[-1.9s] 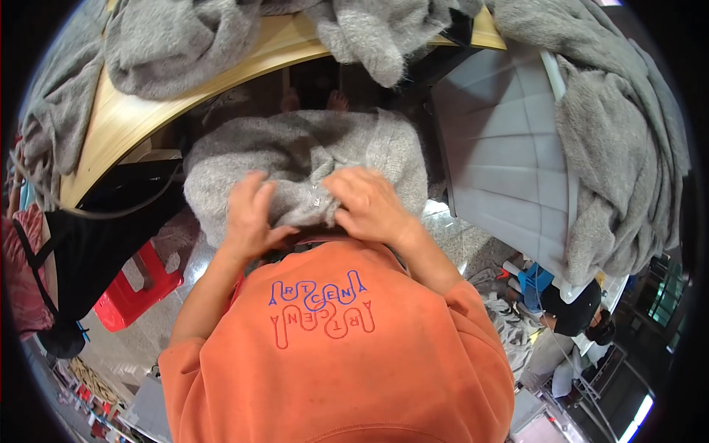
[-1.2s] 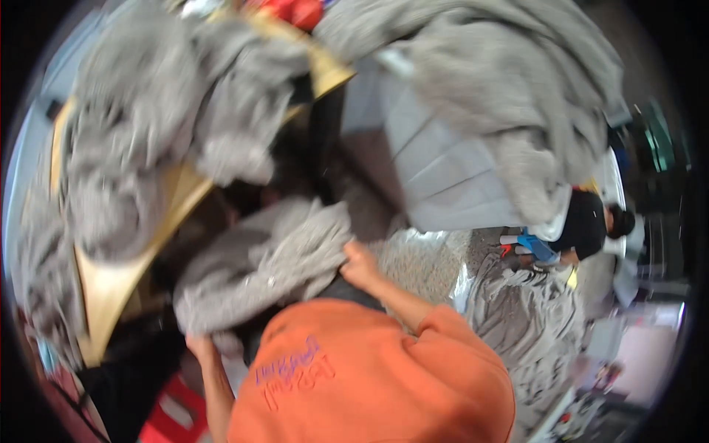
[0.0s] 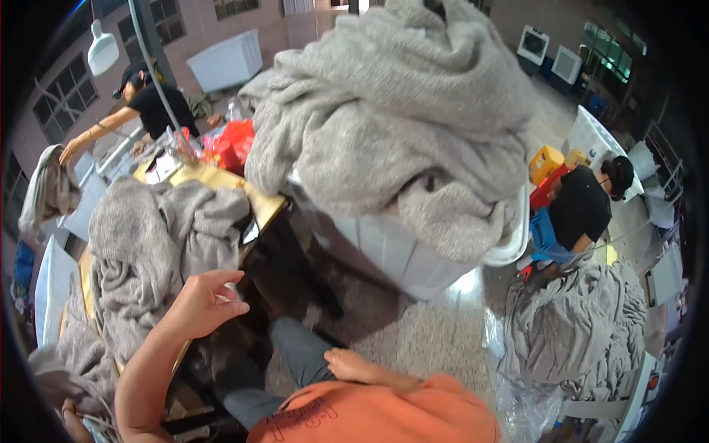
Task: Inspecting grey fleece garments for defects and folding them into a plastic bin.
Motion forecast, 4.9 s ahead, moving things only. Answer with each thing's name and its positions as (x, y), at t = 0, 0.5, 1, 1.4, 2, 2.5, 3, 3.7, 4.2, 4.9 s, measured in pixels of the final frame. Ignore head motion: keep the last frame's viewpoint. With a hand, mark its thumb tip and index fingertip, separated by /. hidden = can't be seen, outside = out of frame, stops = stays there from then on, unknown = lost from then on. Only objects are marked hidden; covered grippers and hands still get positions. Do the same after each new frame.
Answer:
grey fleece garment: (415, 72) (415, 72) (415, 72) (461, 57) (458, 103) (451, 109) (432, 106) (410, 108) (446, 96) (452, 85)
left hand: (241, 307)/(238, 277) (237, 329)/(231, 291) (321, 192)/(316, 141) (391, 55)/(402, 41) (426, 80)/(424, 79) (395, 73)/(401, 66) (377, 67)/(374, 63) (351, 85)/(353, 71) (387, 92)/(380, 77) (381, 102)/(375, 83)

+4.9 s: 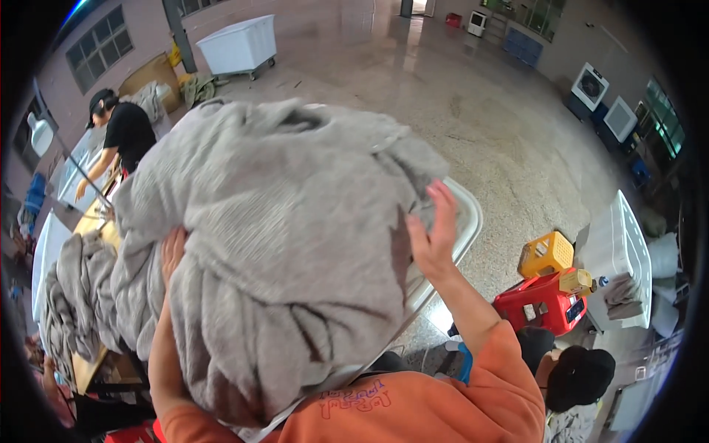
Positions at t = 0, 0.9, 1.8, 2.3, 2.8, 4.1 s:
grey fleece garment: (288, 233) (343, 187) (322, 178) (300, 227) (263, 279) (243, 276)
left hand: (191, 247)/(180, 226) (269, 150)/(264, 131) (344, 134)/(345, 127) (221, 203)/(191, 172) (270, 320)/(267, 315) outside
right hand: (412, 218)/(430, 189) (443, 263)/(429, 246) (402, 240)/(403, 208) (420, 258)/(427, 231) (302, 401)/(290, 387) outside/(156, 442)

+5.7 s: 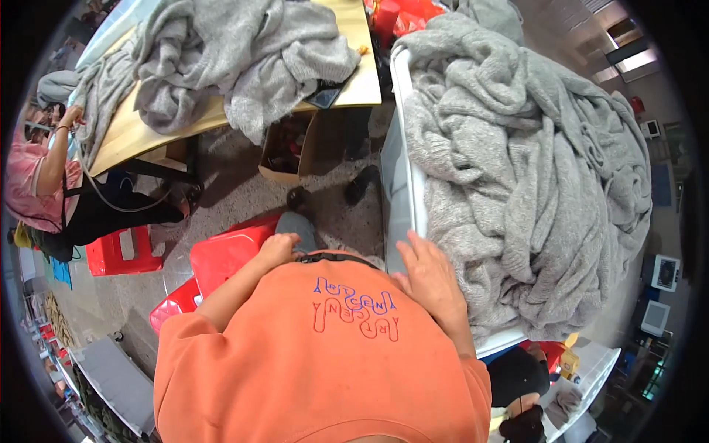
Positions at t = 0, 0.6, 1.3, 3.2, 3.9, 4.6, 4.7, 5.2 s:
grey fleece garment: (216, 44) (216, 44) (216, 44) (219, 58) (89, 100) (242, 216) (249, 220) (263, 225)
left hand: (298, 256)/(298, 242) (238, 190)/(236, 185) (229, 174)/(229, 168) (233, 78)/(232, 71) unknown
right hand: (400, 270)/(404, 239) (416, 174)/(428, 144) (422, 180)/(442, 170) (257, 189)/(261, 182) (258, 231)/(263, 216) (285, 237)/(291, 225) (317, 245)/(323, 239) (339, 283)/(342, 280)

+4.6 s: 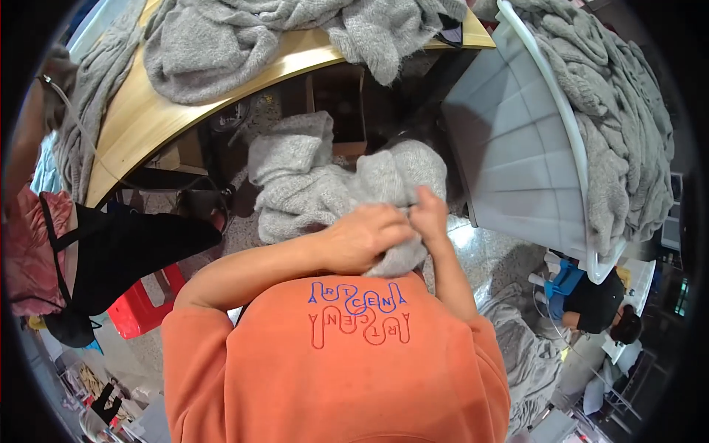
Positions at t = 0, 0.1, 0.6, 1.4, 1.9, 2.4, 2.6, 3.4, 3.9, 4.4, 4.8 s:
grey fleece garment: (349, 194) (361, 197) (355, 205) (350, 198) (343, 181) (344, 178) (343, 177) (373, 184) (372, 183) (351, 179) (347, 177)
left hand: (379, 251)/(403, 235) (359, 239)/(381, 214) (306, 225)/(314, 204) (273, 196)/(262, 189) (328, 188)/(329, 181) (346, 195)/(339, 194) (338, 180)/(329, 186) (325, 176)/(321, 180) (316, 184)/(319, 184) (314, 178)/(324, 167) (316, 179)/(324, 170)
right hand: (415, 204)/(419, 187) (464, 201)/(469, 192) (454, 244)/(455, 240) (472, 197)/(477, 187) (359, 194)/(355, 187) (344, 185)/(341, 183) (348, 179)/(343, 175) (343, 185)/(346, 184) (332, 187)/(330, 179) (342, 177)/(336, 174) (344, 179)/(337, 178)

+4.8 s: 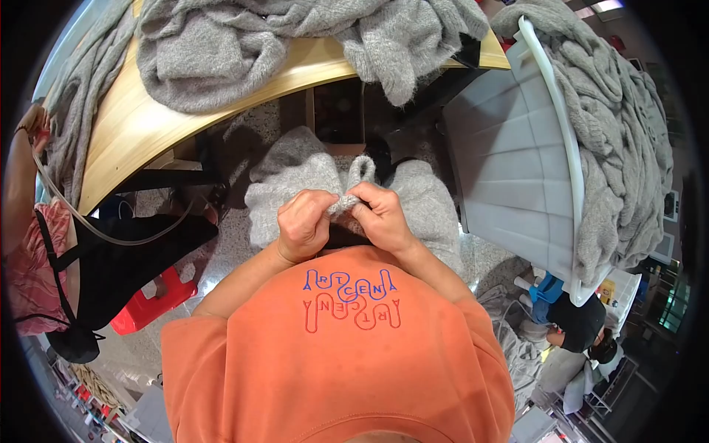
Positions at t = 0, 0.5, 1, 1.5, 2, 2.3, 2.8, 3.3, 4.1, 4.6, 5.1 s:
left hand: (323, 205)/(332, 199) (326, 200)/(329, 191) (322, 207)/(322, 205) (335, 215)/(335, 217) (323, 198)/(325, 200) (300, 191)/(303, 191) (318, 198)/(321, 193) (330, 201)/(335, 202) (324, 197)/(327, 198) (326, 203)/(329, 200) (323, 204)/(325, 204)
right hand: (350, 205)/(344, 204) (351, 190)/(350, 185) (336, 208)/(336, 202) (336, 202)/(339, 202) (349, 194)/(351, 184) (382, 205)/(379, 193) (376, 207)/(363, 194) (347, 214)/(344, 212) (343, 213)/(337, 208) (340, 209)/(335, 199) (332, 216)/(338, 210)

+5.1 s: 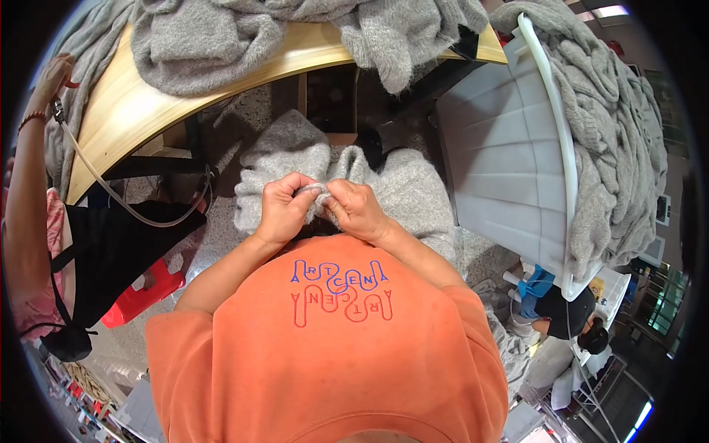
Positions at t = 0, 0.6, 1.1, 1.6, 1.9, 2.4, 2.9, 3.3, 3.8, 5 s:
grey fleece garment: (343, 179) (346, 187) (345, 178) (343, 178) (344, 179) (345, 178) (307, 179) (301, 168) (294, 171) (308, 175)
left hand: (315, 189)/(317, 189) (317, 194)/(316, 193) (310, 192)/(314, 187) (317, 192)/(320, 188) (321, 200)/(324, 194) (321, 199)/(328, 192) (328, 193)/(334, 186) (329, 177)/(328, 174) (327, 194)/(324, 188) (320, 172)/(318, 182)
right hand: (324, 202)/(331, 196) (333, 197)/(340, 199) (327, 198)/(336, 200) (335, 187)/(333, 185) (342, 197)/(335, 189) (344, 204)/(345, 192) (347, 190)/(347, 188) (352, 166)/(350, 166) (333, 193)/(331, 187) (369, 194)/(368, 186)

